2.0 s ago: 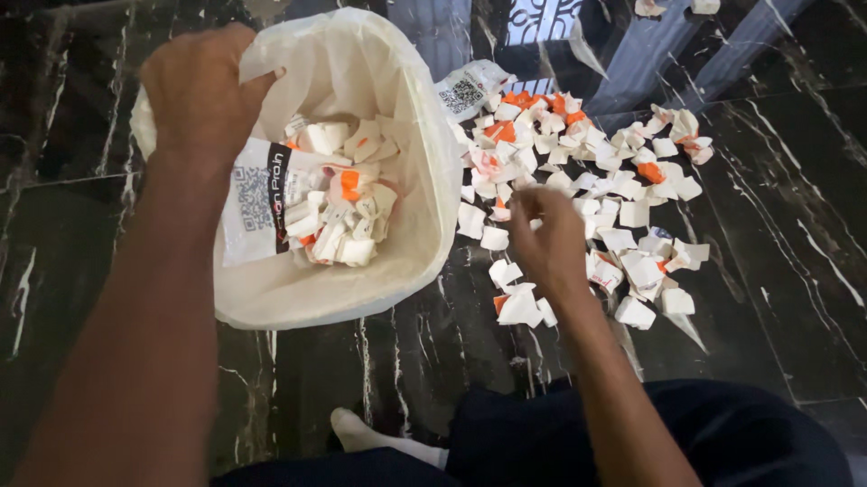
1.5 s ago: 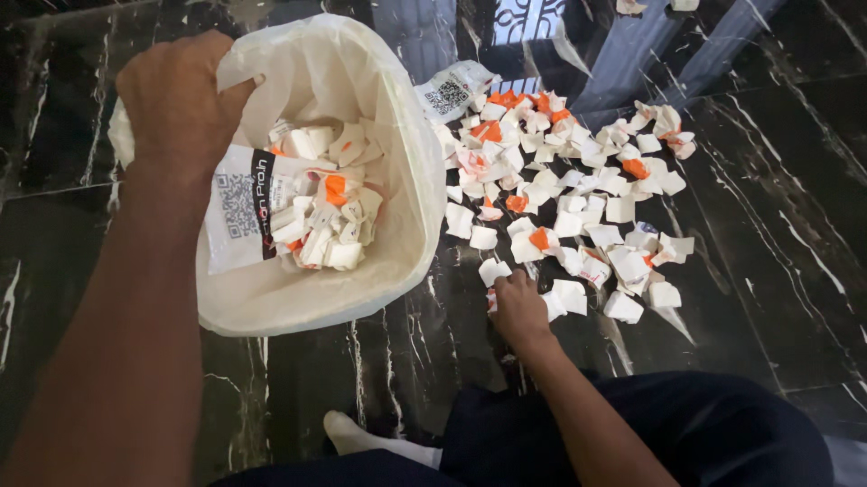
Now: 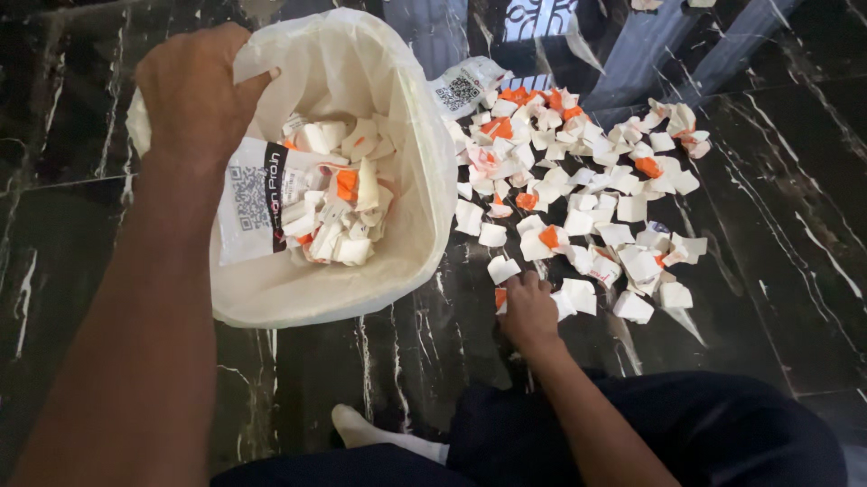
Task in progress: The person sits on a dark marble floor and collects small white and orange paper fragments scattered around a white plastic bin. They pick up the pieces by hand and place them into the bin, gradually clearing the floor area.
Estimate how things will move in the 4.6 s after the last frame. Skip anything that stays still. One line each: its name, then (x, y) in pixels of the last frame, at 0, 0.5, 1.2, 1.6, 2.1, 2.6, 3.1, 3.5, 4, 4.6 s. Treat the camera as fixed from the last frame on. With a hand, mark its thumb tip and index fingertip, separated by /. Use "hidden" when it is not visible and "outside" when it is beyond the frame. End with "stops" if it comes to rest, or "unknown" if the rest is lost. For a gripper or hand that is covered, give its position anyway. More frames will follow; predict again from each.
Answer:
large white paper scrap: (509, 308) (512, 306) (514, 325) (414, 228) (325, 183) stops
orange printed paper scrap: (500, 298) (500, 298) (500, 298) (500, 298) (500, 298) (503, 309) (432, 154) hidden hidden hidden
right hand: (502, 317)/(512, 288) (504, 309)/(506, 281) (513, 308)/(515, 304) (443, 217)/(443, 169) (502, 250)/(509, 233) (515, 307)/(520, 298) (431, 167)/(443, 140) (478, 215)/(480, 199) (423, 239)/(429, 224) (484, 212)/(498, 192)

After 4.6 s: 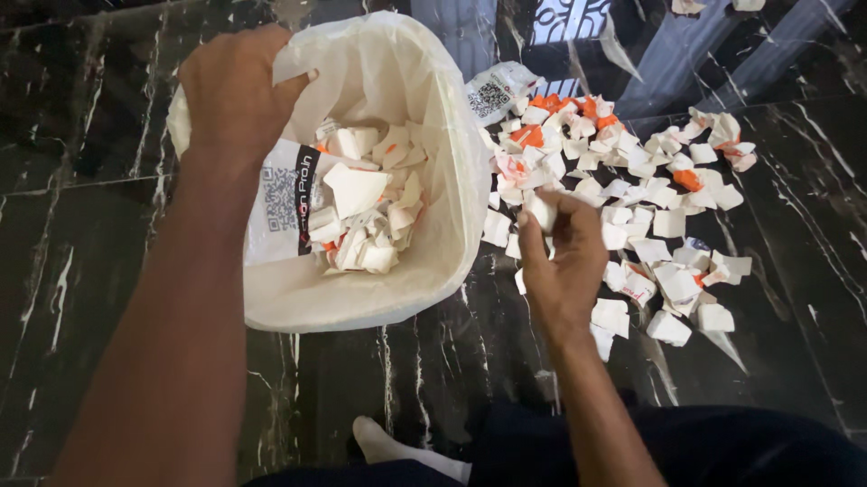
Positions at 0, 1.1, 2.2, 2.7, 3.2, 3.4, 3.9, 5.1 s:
cream paper scrap: hidden hidden (555, 276) (593, 217) (470, 240) (394, 254) stops
small folded white paper scrap: hidden hidden (519, 329) (519, 329) (519, 329) (519, 329) (507, 325) (355, 261)
right hand: (519, 220)/(535, 200) (625, 267)/(666, 254) (549, 289)/(564, 270) (604, 218)/(599, 222) (532, 169)/(532, 151) (500, 306)/(507, 297) (500, 338)/(513, 308) (544, 323)/(557, 294)

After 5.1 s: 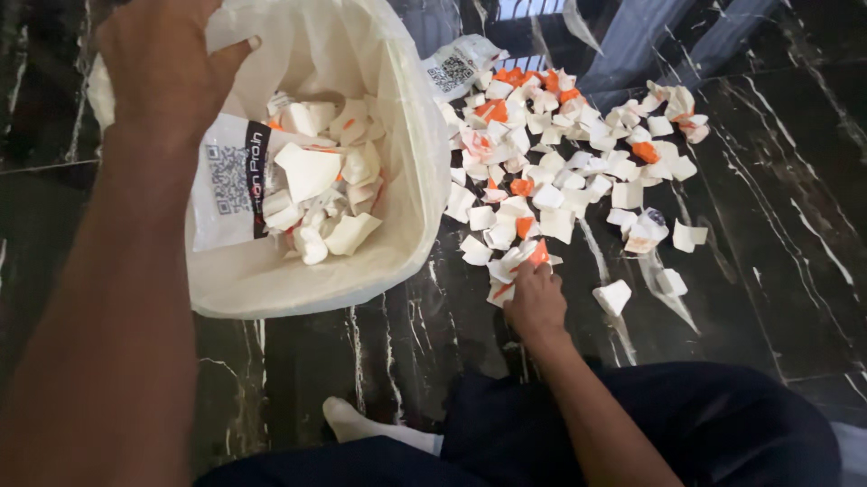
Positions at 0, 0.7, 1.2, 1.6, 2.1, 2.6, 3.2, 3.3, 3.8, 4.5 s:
crumpled white paper scrap: (523, 271) (520, 281) (359, 148) hidden hidden hidden hidden hidden hidden hidden
broad folded white paper scrap: hidden hidden hidden hidden (509, 275) (508, 273) (514, 246) (513, 225) (488, 172) (374, 140)
right hand: (511, 300)/(523, 272) (515, 289)/(520, 273) (367, 175)/(378, 86) (493, 286)/(504, 263) (504, 301)/(509, 278) (498, 304)/(508, 277) (527, 255)/(534, 253) (529, 239)/(536, 236) (501, 188)/(508, 183) (404, 150)/(407, 129)

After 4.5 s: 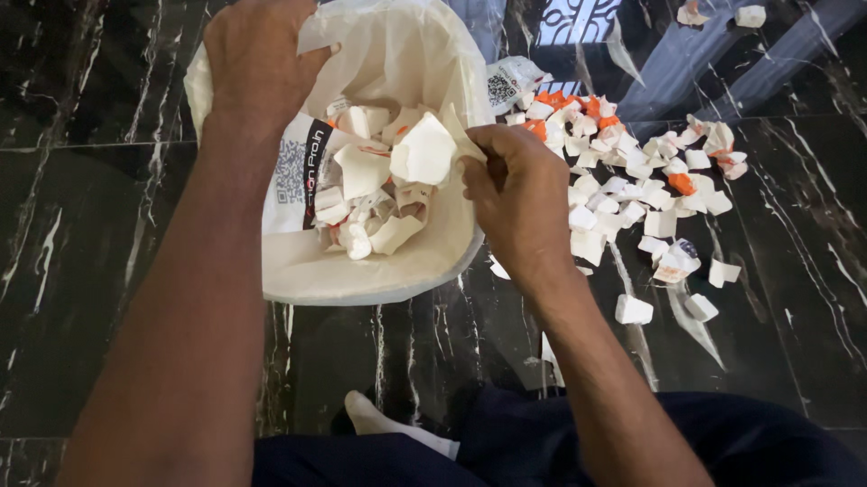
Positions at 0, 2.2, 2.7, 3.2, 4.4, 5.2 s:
broad folded white paper scrap: (424, 150) (394, 236) stops
red and white paper scrap: hidden (549, 305) (537, 299) (564, 239) hidden (321, 249)
white scrap with orange triangle: (575, 280) (575, 280) (575, 280) (575, 280) (575, 280) (516, 303)
right hand: (464, 161)/(469, 142) (551, 315)/(557, 314) (554, 301)/(557, 306) (579, 254)/(569, 257) (627, 173)/(648, 160) (528, 278)/(555, 259)

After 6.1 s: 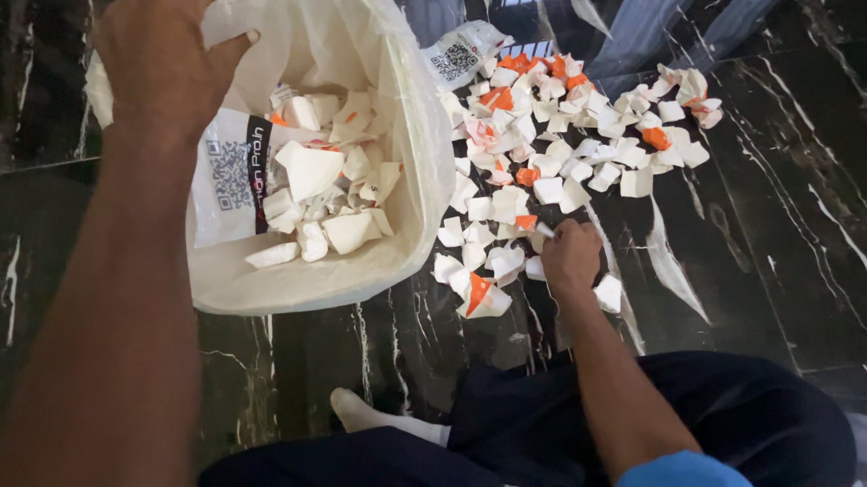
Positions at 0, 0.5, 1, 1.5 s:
white paper scrap: (546, 233) (464, 159) hidden hidden
right hand: (554, 238)/(559, 232) (492, 157)/(494, 137) (461, 285)/(479, 268) (463, 303)/(478, 280)

